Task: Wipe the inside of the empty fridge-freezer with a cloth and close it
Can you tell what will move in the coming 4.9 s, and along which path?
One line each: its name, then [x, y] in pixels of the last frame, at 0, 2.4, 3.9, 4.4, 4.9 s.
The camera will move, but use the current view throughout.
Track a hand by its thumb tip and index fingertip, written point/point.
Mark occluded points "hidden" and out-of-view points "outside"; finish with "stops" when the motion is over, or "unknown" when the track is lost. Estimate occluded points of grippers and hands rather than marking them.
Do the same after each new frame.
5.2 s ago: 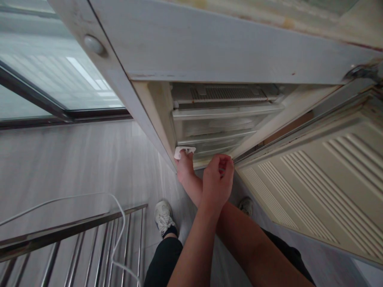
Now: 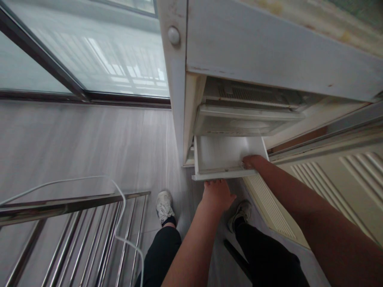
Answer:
white cloth: hidden hidden hidden [251, 156] [225, 147]

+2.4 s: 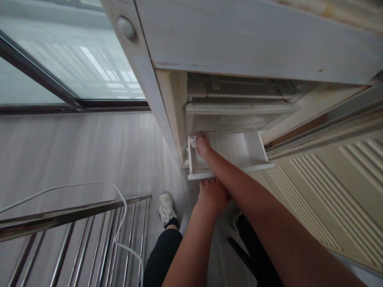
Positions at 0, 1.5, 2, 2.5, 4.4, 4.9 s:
white cloth: hidden hidden [249, 152] [221, 145] hidden [204, 137]
left hand: [230, 193]/[219, 184] [234, 195]/[220, 186] stops

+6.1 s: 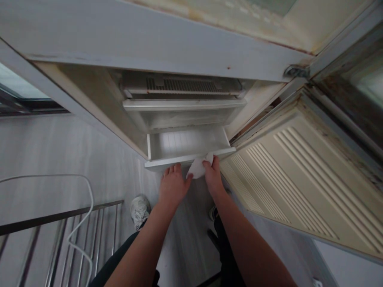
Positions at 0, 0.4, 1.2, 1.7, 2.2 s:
white cloth: [199, 167] [195, 156] [219, 175] [213, 167] [197, 164]
white plastic freezer drawer: [189, 148] [190, 139] [189, 133] stops
left hand: [189, 174]/[180, 167] [191, 150]/[187, 150] [212, 148]/[209, 147] [213, 163]/[208, 159] [195, 157]/[188, 159]
right hand: [205, 162]/[207, 156] [198, 158]/[196, 149] [224, 170]/[223, 167] [219, 160]/[215, 160] [213, 155]/[203, 155]

